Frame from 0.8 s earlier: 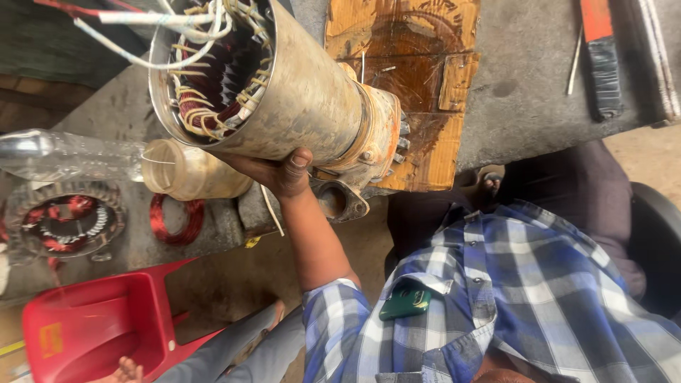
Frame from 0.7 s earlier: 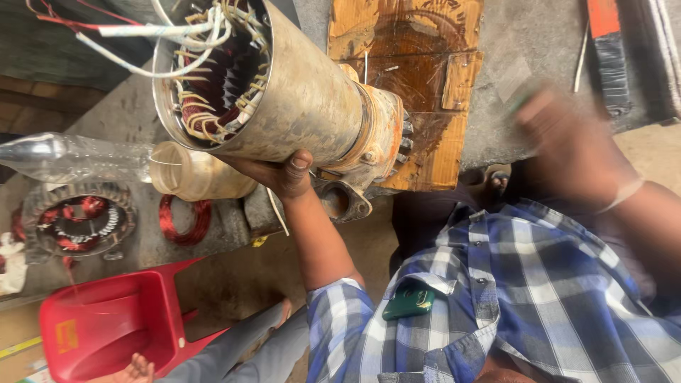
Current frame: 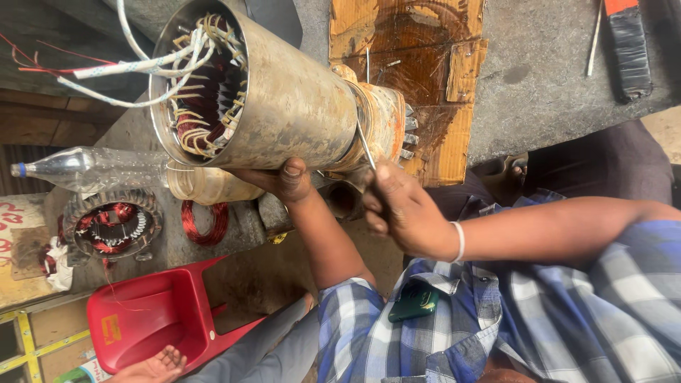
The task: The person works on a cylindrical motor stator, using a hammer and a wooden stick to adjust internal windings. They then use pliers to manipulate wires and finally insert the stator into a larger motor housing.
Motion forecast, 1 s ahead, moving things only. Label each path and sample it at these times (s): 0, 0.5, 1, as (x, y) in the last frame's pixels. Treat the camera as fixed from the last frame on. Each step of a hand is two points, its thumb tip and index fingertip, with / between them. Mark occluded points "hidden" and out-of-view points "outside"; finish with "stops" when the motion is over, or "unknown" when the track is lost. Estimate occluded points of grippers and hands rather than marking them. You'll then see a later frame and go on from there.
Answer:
green-handled screwdriver: (371, 163) (353, 156) (353, 150)
left hand: (292, 166)/(204, 140) (289, 165)/(207, 142) (291, 162)/(218, 136)
right hand: (383, 166)/(370, 185) (357, 158)/(340, 183) (353, 154)/(347, 183)

